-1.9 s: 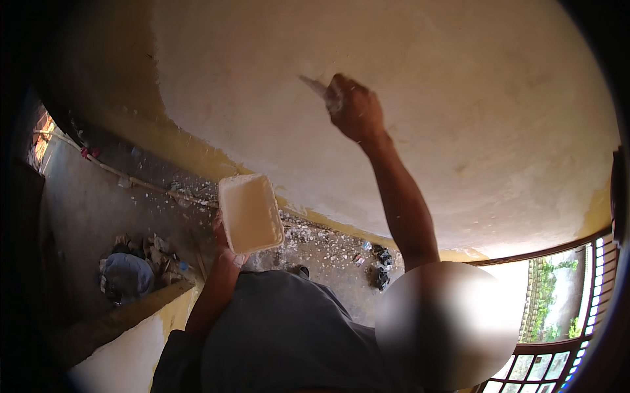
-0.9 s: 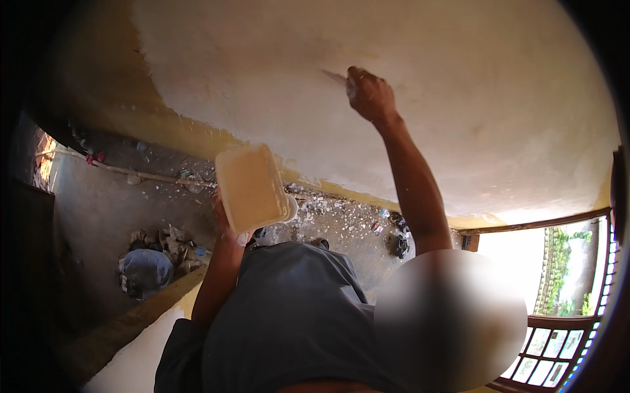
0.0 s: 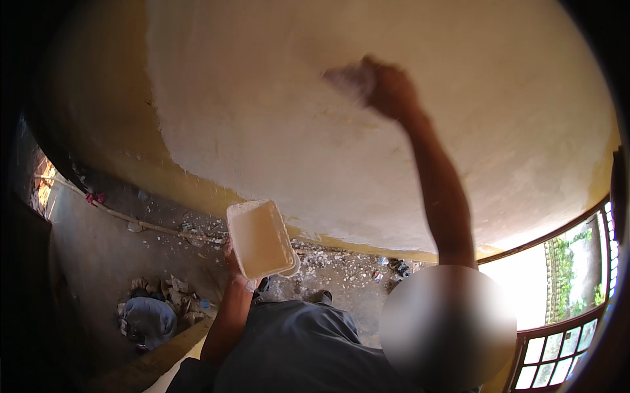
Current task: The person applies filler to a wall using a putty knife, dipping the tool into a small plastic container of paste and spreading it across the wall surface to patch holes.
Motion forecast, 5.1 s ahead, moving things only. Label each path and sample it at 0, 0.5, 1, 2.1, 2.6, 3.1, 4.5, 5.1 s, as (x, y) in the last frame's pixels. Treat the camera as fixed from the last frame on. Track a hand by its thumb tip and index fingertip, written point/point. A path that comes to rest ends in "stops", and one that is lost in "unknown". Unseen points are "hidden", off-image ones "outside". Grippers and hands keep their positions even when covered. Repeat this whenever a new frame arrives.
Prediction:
rectangular plastic container of filler: (260, 239) (269, 229) (273, 228) (263, 200) (242, 234) (235, 239) stops
wide putty knife: (348, 82) (307, 175) (276, 226) (339, 129) (433, 15) (404, 19) hidden (359, 100)
left hand: (232, 232)/(251, 218) (245, 216)/(265, 205) (246, 210)/(281, 204) (231, 186)/(256, 177) (217, 220)/(238, 212) (210, 230)/(228, 221) (207, 235)/(224, 224) (206, 234)/(223, 222)
right hand: (366, 89)/(365, 65) (343, 177)/(337, 173) (302, 238)/(293, 233) (342, 148)/(336, 140) (453, 11)/outside (426, 14)/(436, 3) outside (379, 103)/(377, 92)

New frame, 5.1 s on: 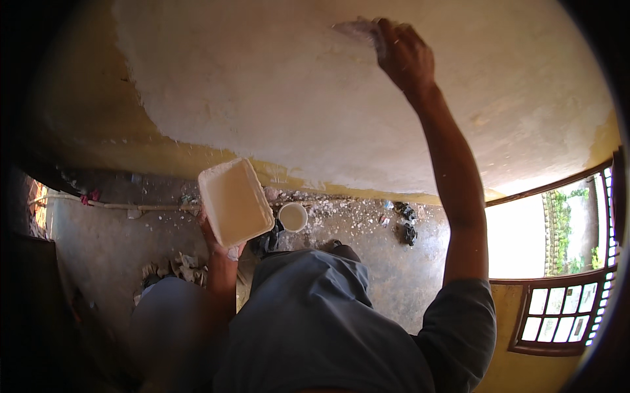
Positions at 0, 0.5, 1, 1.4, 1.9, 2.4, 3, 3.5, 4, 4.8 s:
rectangular plastic container of filler: (235, 202) (236, 203) (241, 204) (245, 207) (244, 209) (245, 208) (242, 208) (246, 207) (248, 208) (250, 204)
wide putty knife: (359, 31) outside outside outside outside hidden hidden (359, 72) (320, 28) outside
left hand: (204, 202)/(221, 185) (207, 202)/(225, 185) (214, 199)/(233, 185) (218, 197)/(241, 185) (214, 202)/(235, 188) (215, 203)/(236, 190) (213, 200)/(234, 187) (216, 202)/(237, 188) (220, 202)/(238, 190) (221, 201)/(240, 190)

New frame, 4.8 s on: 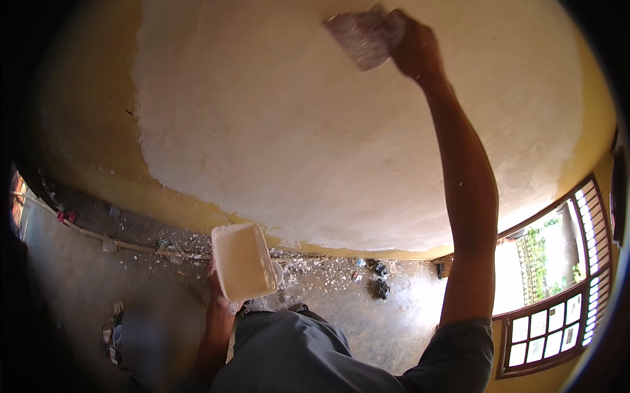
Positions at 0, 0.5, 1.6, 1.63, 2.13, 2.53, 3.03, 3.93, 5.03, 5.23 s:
rectangular plastic container of filler: (243, 261) (244, 261) (244, 260) (244, 260) (247, 262) (245, 263) (248, 262) (251, 265) (264, 266) (268, 267)
wide putty knife: (360, 37) (331, 107) (344, 123) (352, 111) (485, 71) (509, 122) (386, 99) (446, 154) (278, 266) (280, 267)
left hand: (216, 257)/(234, 248) (215, 255)/(233, 246) (216, 249)/(236, 239) (215, 249)/(235, 239) (223, 247)/(244, 237) (222, 247)/(244, 239) (223, 247)/(245, 238) (227, 256)/(246, 247) (233, 254)/(260, 244) (234, 254)/(267, 244)
right hand: (396, 20)/(408, 21) (363, 98)/(358, 81) (362, 125)/(361, 116) (374, 115)/(372, 104) (499, 82)/(503, 76) (514, 131)/(516, 129) (407, 115)/(412, 98) (444, 159)/(449, 160) (302, 277)/(290, 271) (296, 280)/(287, 274)

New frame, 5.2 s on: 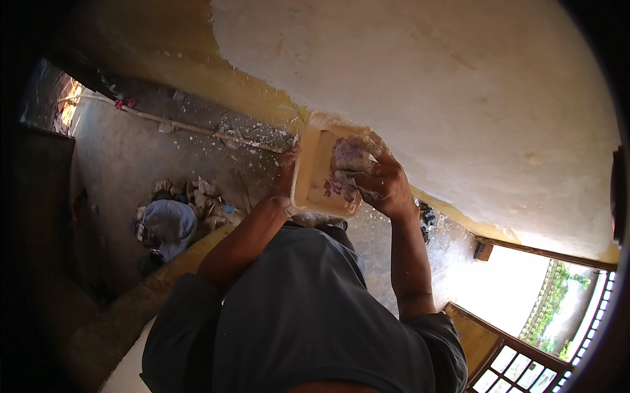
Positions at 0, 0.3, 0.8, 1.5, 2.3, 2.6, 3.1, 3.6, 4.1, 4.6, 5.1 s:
wide putty knife: (343, 169) (344, 168) (371, 173) (349, 174) (347, 170) (347, 175) (362, 177) (362, 174) (366, 177) (351, 178) (346, 173)
left hand: (297, 140)/(336, 141) (302, 141)/(342, 140) (308, 146)/(336, 142) (309, 143)/(343, 143) (305, 144)/(344, 143) (302, 143)/(348, 144) (302, 142)/(339, 142) (301, 144)/(330, 141) (306, 150)/(331, 144) (309, 145)/(335, 143) (310, 147)/(342, 148)
right hand: (354, 190)/(348, 180) (354, 188)/(345, 176) (386, 194)/(387, 191) (358, 192)/(355, 184) (359, 191)/(351, 181) (356, 197)/(349, 188) (376, 200)/(374, 195) (375, 195)/(369, 190) (375, 195)/(366, 184) (362, 194)/(352, 185) (360, 190)/(349, 183)

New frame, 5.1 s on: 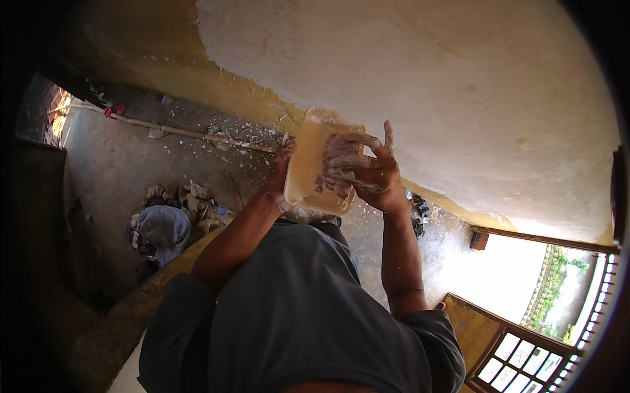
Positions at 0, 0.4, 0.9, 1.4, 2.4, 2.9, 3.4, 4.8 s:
rectangular plastic container of filler: (323, 161) (325, 163) (321, 160) (316, 154) (323, 151) (326, 151) (324, 148) (274, 136)
wide putty knife: (334, 164) (339, 161) (346, 167) (353, 160) (331, 152) (340, 153) (352, 146) outside
left hand: (297, 140)/(329, 139) (298, 139)/(335, 141) (295, 136)/(330, 137) (286, 131)/(324, 131) (289, 125)/(335, 128) (292, 125)/(342, 129) (296, 122)/(329, 122) (247, 123)/(273, 114)
right hand: (349, 180)/(337, 173) (353, 186)/(349, 174) (360, 186)/(351, 179) (369, 178)/(360, 171) (346, 172)/(335, 162) (354, 172)/(349, 167) (373, 174)/(365, 164) unknown

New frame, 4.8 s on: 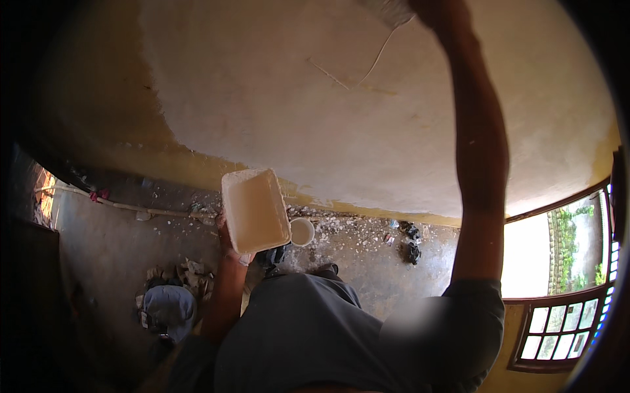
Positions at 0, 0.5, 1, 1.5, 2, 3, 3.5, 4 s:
rectangular plastic container of filler: (255, 210) (262, 215) (269, 220) (270, 222) (271, 224) (267, 230) (269, 229) (262, 228)
wide putty knife: (389, 10) (312, 98) (376, 37) (438, 23) (460, 47) (341, 115) (400, 80) (383, 95)
right hand: outside (338, 97)/(331, 87) (402, 34)/(398, 21) (446, 28)/(448, 16) (472, 51)/(474, 41) (354, 127)/(356, 128) (426, 77)/(430, 68) (407, 101)/(402, 90)

